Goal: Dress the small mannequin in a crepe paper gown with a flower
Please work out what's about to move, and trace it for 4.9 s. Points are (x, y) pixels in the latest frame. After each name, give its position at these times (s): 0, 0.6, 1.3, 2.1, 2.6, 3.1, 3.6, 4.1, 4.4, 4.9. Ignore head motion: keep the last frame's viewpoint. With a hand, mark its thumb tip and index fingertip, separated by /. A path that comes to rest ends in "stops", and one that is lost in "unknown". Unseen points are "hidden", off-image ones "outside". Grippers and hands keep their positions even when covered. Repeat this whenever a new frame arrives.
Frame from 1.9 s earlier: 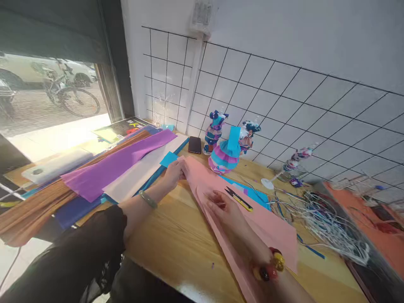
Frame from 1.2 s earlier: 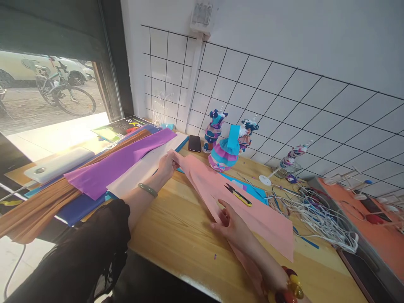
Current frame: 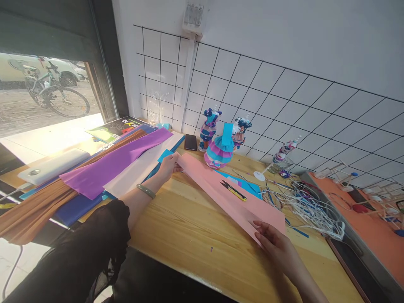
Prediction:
long pink crepe paper strip: (219, 200) (220, 199) (217, 197) (219, 209) (218, 209) (222, 206) (220, 207) (215, 205) (217, 204) (224, 209)
left hand: (180, 155)/(180, 159) (182, 157)/(181, 158) (174, 155)/(168, 148) (212, 204)/(217, 206) (210, 202)/(216, 203) (211, 200)/(209, 202) (209, 201)/(207, 203) (209, 200)/(209, 203) (208, 199)/(207, 202) (208, 200)/(205, 200)
right hand: (256, 231)/(253, 224) (262, 227)/(259, 220) (253, 223)/(249, 218) (244, 220)/(238, 219) (226, 220)/(223, 217) (233, 220)/(231, 217) (232, 216)/(231, 217) (223, 212)/(219, 211) (229, 215)/(225, 214) (253, 226)/(249, 229)

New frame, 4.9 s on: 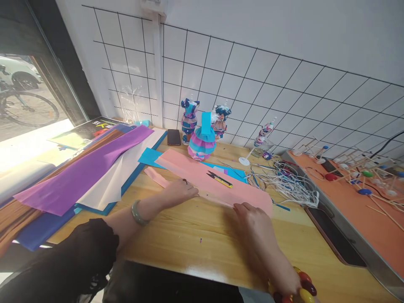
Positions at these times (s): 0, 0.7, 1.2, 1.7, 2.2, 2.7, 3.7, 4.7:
long pink crepe paper strip: (211, 199) (217, 199) (224, 194) (228, 193) (229, 195) (228, 197) (241, 205) (233, 205)
left hand: (195, 193)/(192, 193) (191, 187)/(189, 190) (185, 182)/(188, 183) (181, 181)/(188, 180) (183, 178)/(186, 179) (186, 180)/(188, 181) (202, 127)/(193, 111) (212, 130)/(207, 113)
right hand: (240, 210)/(237, 214) (259, 217)/(258, 222) (273, 215)/(269, 216) (284, 213)/(281, 211) (293, 214)/(292, 214) (268, 206)/(261, 194) (198, 198)/(196, 200) (199, 199)/(197, 202)

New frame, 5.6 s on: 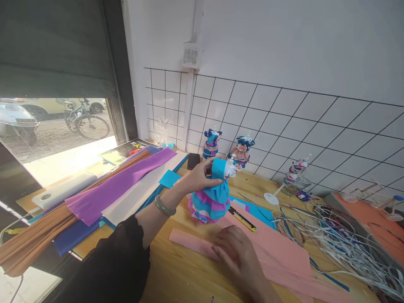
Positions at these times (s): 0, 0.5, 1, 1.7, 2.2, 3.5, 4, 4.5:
small mannequin in blue and pink tiered gown: (212, 193) (220, 200) (222, 199) (220, 198) (220, 197) (208, 174) (208, 174) (214, 185)
yellow and black thread snips: (242, 220) (242, 220) (242, 220) (242, 220) (242, 220) (242, 220) (242, 220) (236, 213)
left hand: (224, 183)/(223, 158) (234, 194)/(234, 164) (237, 194)/(234, 164) (232, 191)/(232, 161) (231, 191)/(231, 161) (215, 163)/(206, 138) (213, 162)/(204, 139) (223, 174)/(220, 162)
right hand: (215, 247)/(214, 241) (232, 197)/(237, 184) (234, 191)/(234, 189) (233, 192)/(231, 188) (233, 192)/(232, 188) (228, 211)/(223, 213) (219, 220)/(217, 224) (229, 222)/(227, 226)

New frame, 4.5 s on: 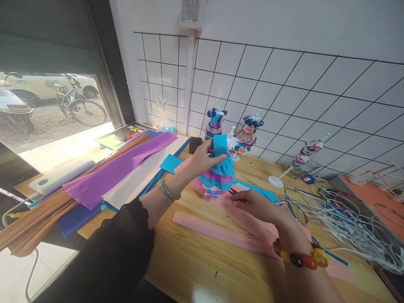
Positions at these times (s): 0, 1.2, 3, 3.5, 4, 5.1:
long pink crepe paper strip: (251, 244) (238, 241) (280, 243) (274, 239) (289, 256) (231, 265)
left hand: (229, 156)/(226, 144) (231, 164)/(216, 120) (232, 212)/(220, 211) (225, 227)/(219, 217) (276, 277)/(298, 215) (249, 259)/(254, 260)
right hand: (233, 205)/(231, 209) (236, 242)/(236, 245) unknown

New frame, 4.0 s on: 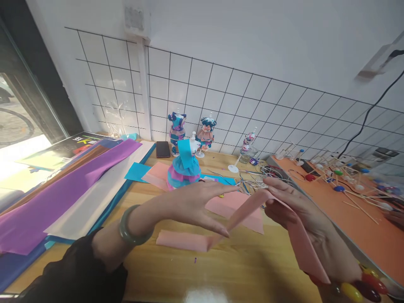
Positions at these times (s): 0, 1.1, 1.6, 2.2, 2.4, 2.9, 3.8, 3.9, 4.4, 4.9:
long pink crepe paper strip: (237, 219) (203, 246) (202, 252) (208, 250) (205, 252) (206, 249) (202, 249) (203, 247) (201, 245) (186, 218)
yellow and black thread snips: (212, 189) (212, 189) (212, 189) (212, 189) (212, 189) (212, 189) (231, 194) (232, 196) (227, 199) (227, 199)
left hand: (229, 235)/(239, 188) (214, 233)/(218, 233) (208, 245)/(215, 247) (224, 231)/(223, 228) (230, 224)/(228, 227) (224, 209)/(223, 210) (224, 205)/(225, 188) (225, 205)/(227, 189) (224, 213)/(231, 204) (204, 191)/(195, 191)

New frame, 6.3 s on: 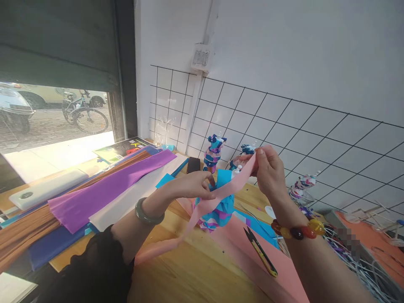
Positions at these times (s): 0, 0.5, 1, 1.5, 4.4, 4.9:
left hand: (216, 199)/(216, 187) (214, 200)/(218, 192) (216, 198)/(217, 193) (217, 198)/(219, 195) (221, 194)/(227, 179) (221, 193)/(226, 181)
right hand: (259, 148)/(253, 154) (252, 148)/(246, 154) (245, 146)/(241, 153) (221, 168)/(222, 171) unknown

